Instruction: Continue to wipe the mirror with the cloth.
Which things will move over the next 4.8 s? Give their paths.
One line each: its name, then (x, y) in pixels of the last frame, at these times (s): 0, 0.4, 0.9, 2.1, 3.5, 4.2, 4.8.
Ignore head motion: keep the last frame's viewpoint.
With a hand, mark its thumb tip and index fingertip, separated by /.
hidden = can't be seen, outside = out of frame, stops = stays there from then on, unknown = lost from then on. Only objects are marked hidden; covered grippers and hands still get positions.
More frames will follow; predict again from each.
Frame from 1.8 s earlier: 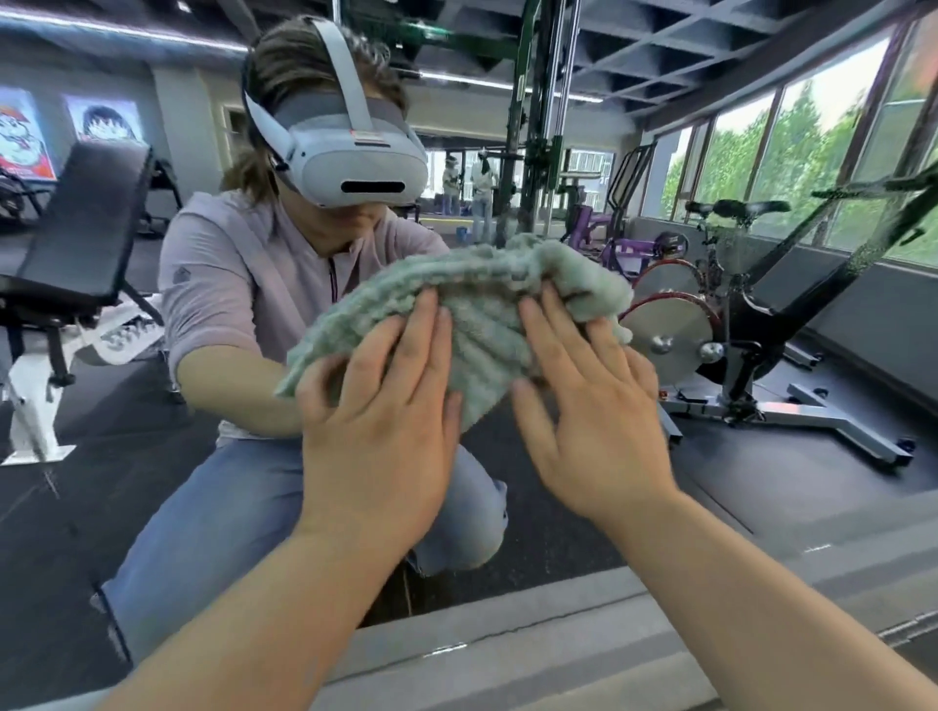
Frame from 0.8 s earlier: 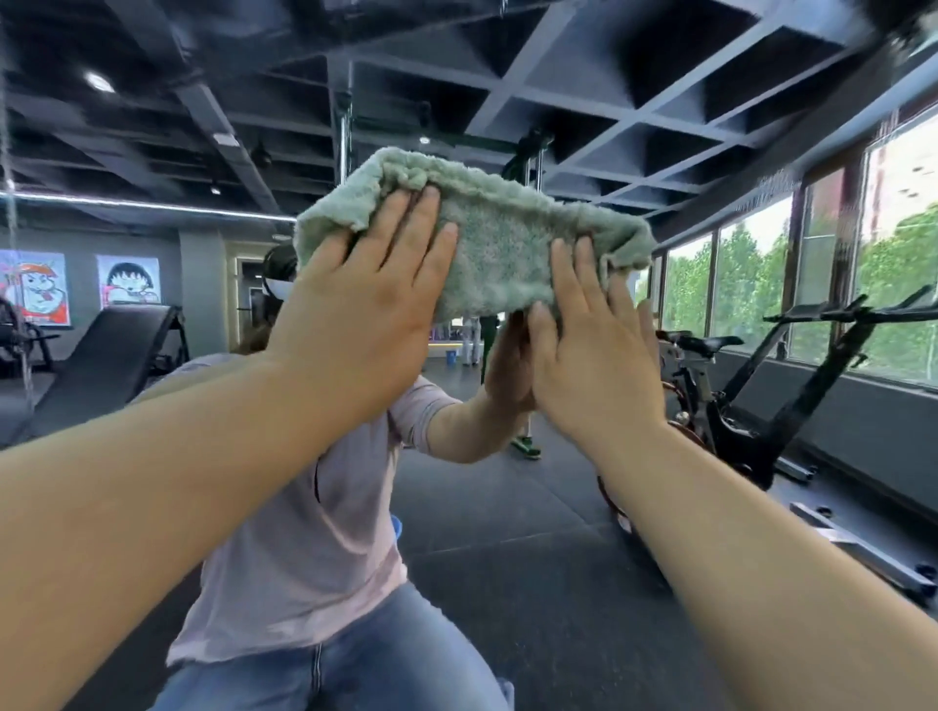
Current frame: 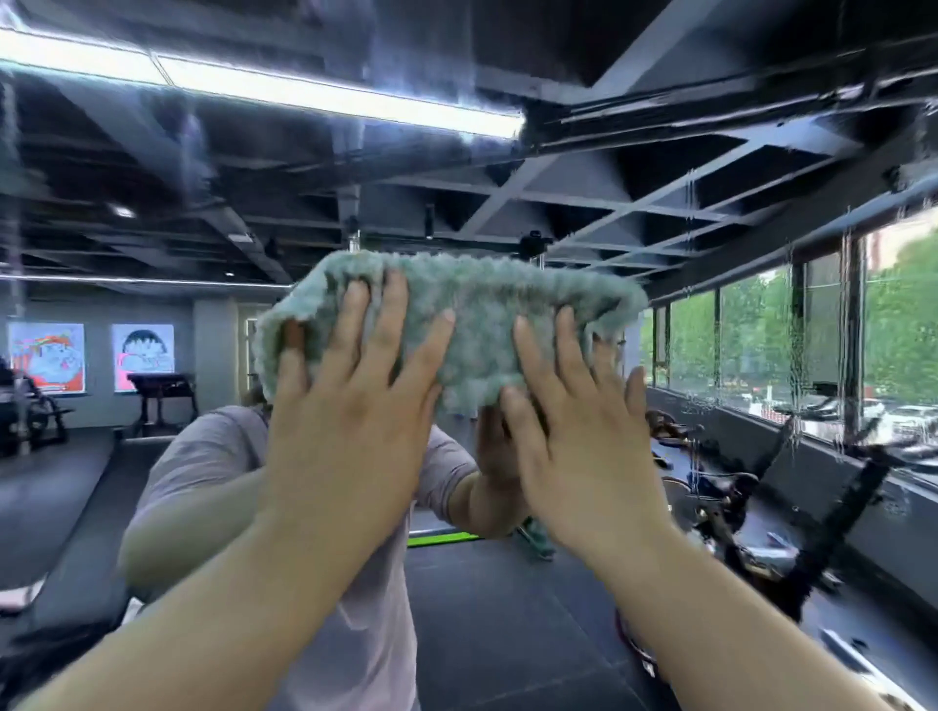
light green cloth: (462, 320) (398, 103) (479, 22) outside outside outside outside
left hand: (425, 379)/(426, 310) (357, 165)/(357, 86) (466, 79)/(478, 2) outside outside outside outside
right hand: (509, 392)/(516, 317) (450, 165)/(466, 96) (541, 91)/(559, 31) outside outside outside outside

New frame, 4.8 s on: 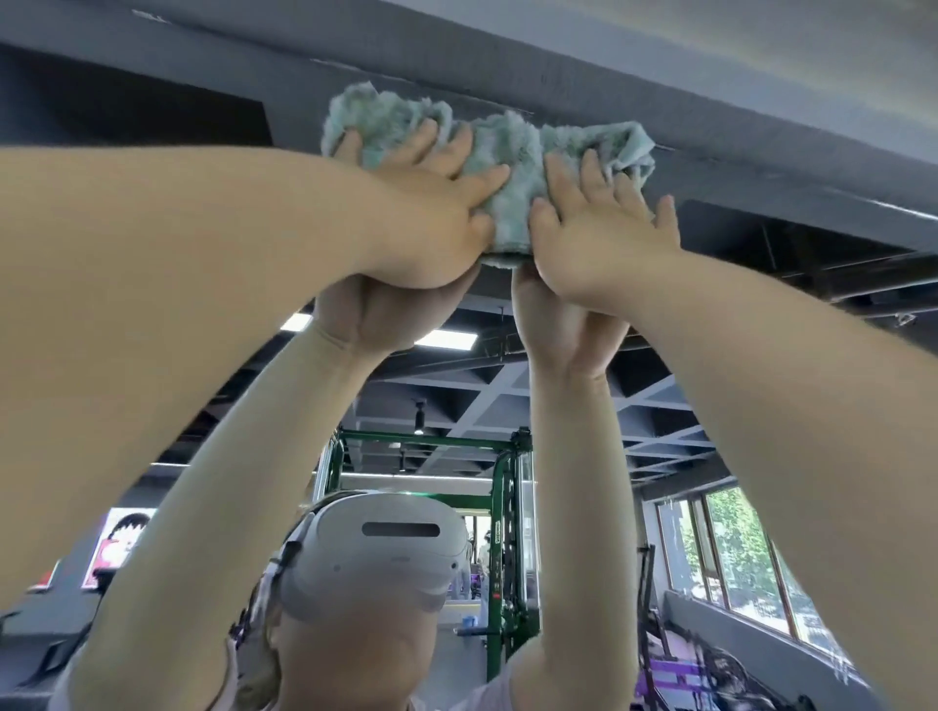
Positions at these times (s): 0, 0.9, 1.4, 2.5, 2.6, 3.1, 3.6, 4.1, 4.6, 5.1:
light green cloth: (501, 169) (497, 302) outside outside (193, 473) outside outside outside outside outside
left hand: (488, 203)/(506, 148) (487, 354)/(495, 263) outside/(2, 247) outside/(2, 451) (126, 595)/(169, 432) outside outside/(206, 705) outside outside unknown
right hand: (543, 201)/(553, 151) (545, 358)/(556, 281) (60, 335)/(98, 234) (87, 546)/(111, 402) (279, 518)/(296, 392) outside/(47, 497) outside/(376, 665) outside outside outside

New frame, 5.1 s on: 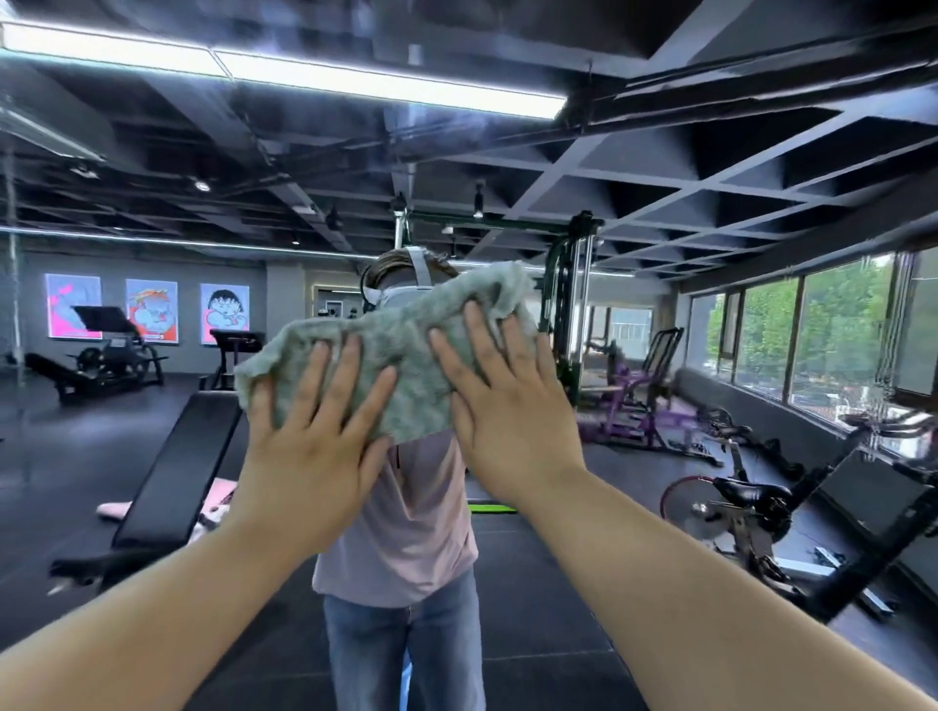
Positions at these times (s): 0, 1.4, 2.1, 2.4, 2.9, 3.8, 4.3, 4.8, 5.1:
light green cloth: (399, 355) (535, 456) (537, 442) (534, 572) (523, 657) outside outside outside outside
left hand: (382, 437)/(380, 370) (505, 501)/(523, 442) (501, 490)/(512, 433) (492, 612)/(514, 556) outside/(512, 670) outside outside outside outside
right hand: (456, 397)/(441, 336) (570, 475)/(586, 410) (579, 484)/(598, 424) (567, 595)/(584, 534) (552, 685)/(551, 621) outside outside outside outside

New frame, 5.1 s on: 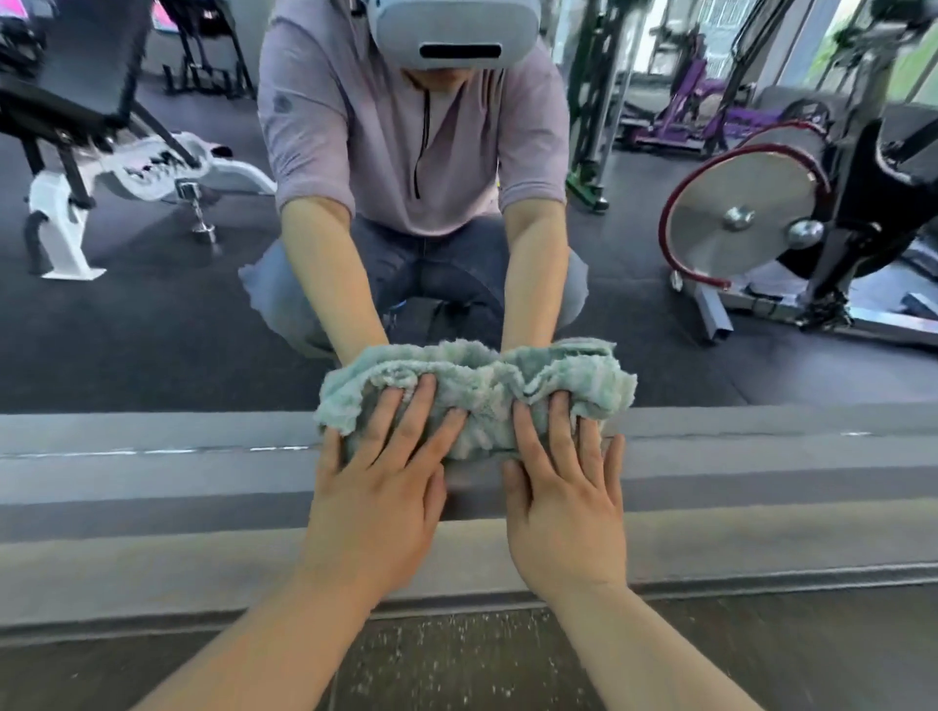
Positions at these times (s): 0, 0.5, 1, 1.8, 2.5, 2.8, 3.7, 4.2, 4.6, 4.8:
light green cloth: (478, 396) (504, 74) (484, 71) (461, 407) hidden hidden hidden hidden hidden hidden
left hand: (437, 460)/(452, 398) (451, 189)/(454, 67) (436, 216)/(458, 93) (426, 466)/(406, 390) unknown
right hand: (511, 458)/(525, 392) (542, 109)/outside (503, 145)/outside (493, 457)/(512, 394) unknown

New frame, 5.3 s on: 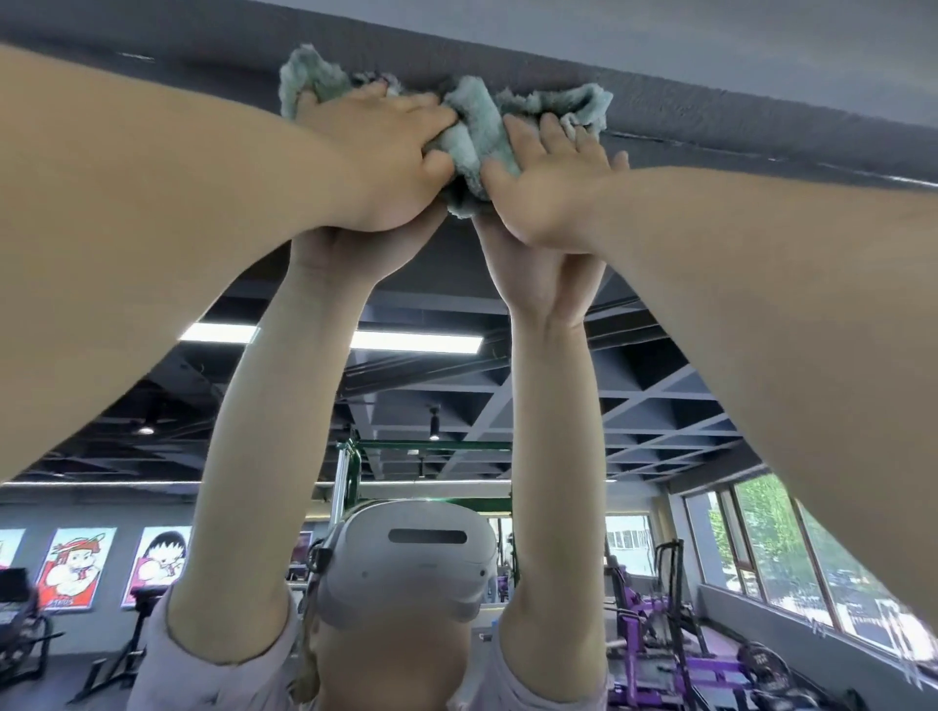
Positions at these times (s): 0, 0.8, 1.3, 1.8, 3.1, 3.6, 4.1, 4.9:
light green cloth: (466, 132) (658, 187) (695, 203) (502, 287) (638, 317) (590, 295) (628, 315) (761, 521)
left hand: (440, 143)/(443, 125) (659, 211)/(651, 156) (680, 224)/(673, 169) (507, 332)/(506, 255) (655, 329)/(622, 260) unknown
right hand: (493, 157)/(513, 109) (714, 216)/(711, 171) (746, 225)/(739, 178) (549, 350)/(554, 265) (697, 320)/(679, 257) (642, 293)/(625, 226) (669, 300)/(646, 270) (754, 440)/(703, 359)

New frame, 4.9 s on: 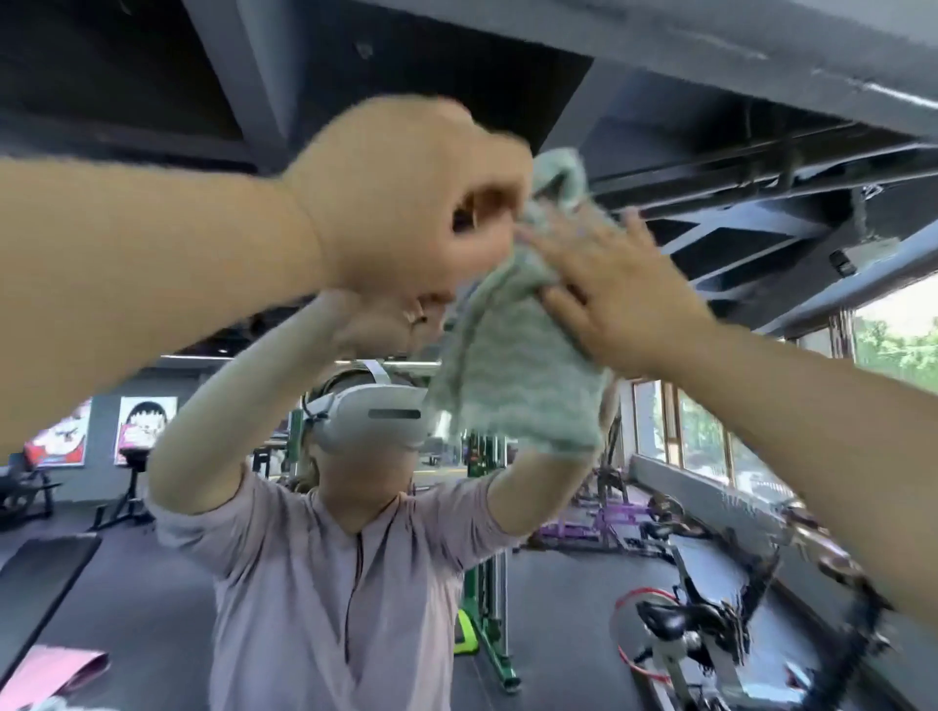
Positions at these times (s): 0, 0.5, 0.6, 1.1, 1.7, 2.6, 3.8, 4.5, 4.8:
light green cloth: (520, 330) (541, 331) (536, 266) (512, 360) (521, 347) (443, 319) (627, 577) (489, 623) (576, 496)
left hand: (513, 207)/(503, 206) (529, 381)/(502, 392) (524, 399)/(510, 406) (536, 433)/(496, 431) (538, 402)/(499, 359) (470, 339)/(423, 265) (624, 647)/(623, 561) (488, 619)/(497, 537) (594, 563)/(586, 486)
right hand: (547, 281)/(528, 217) (532, 276)/(486, 220) (546, 218)/(521, 155) (516, 336)/(459, 279) (665, 371)/(635, 343) (735, 428)/(684, 384) (810, 604)/(787, 614) (709, 521)/(689, 535) (721, 557)/(690, 559)

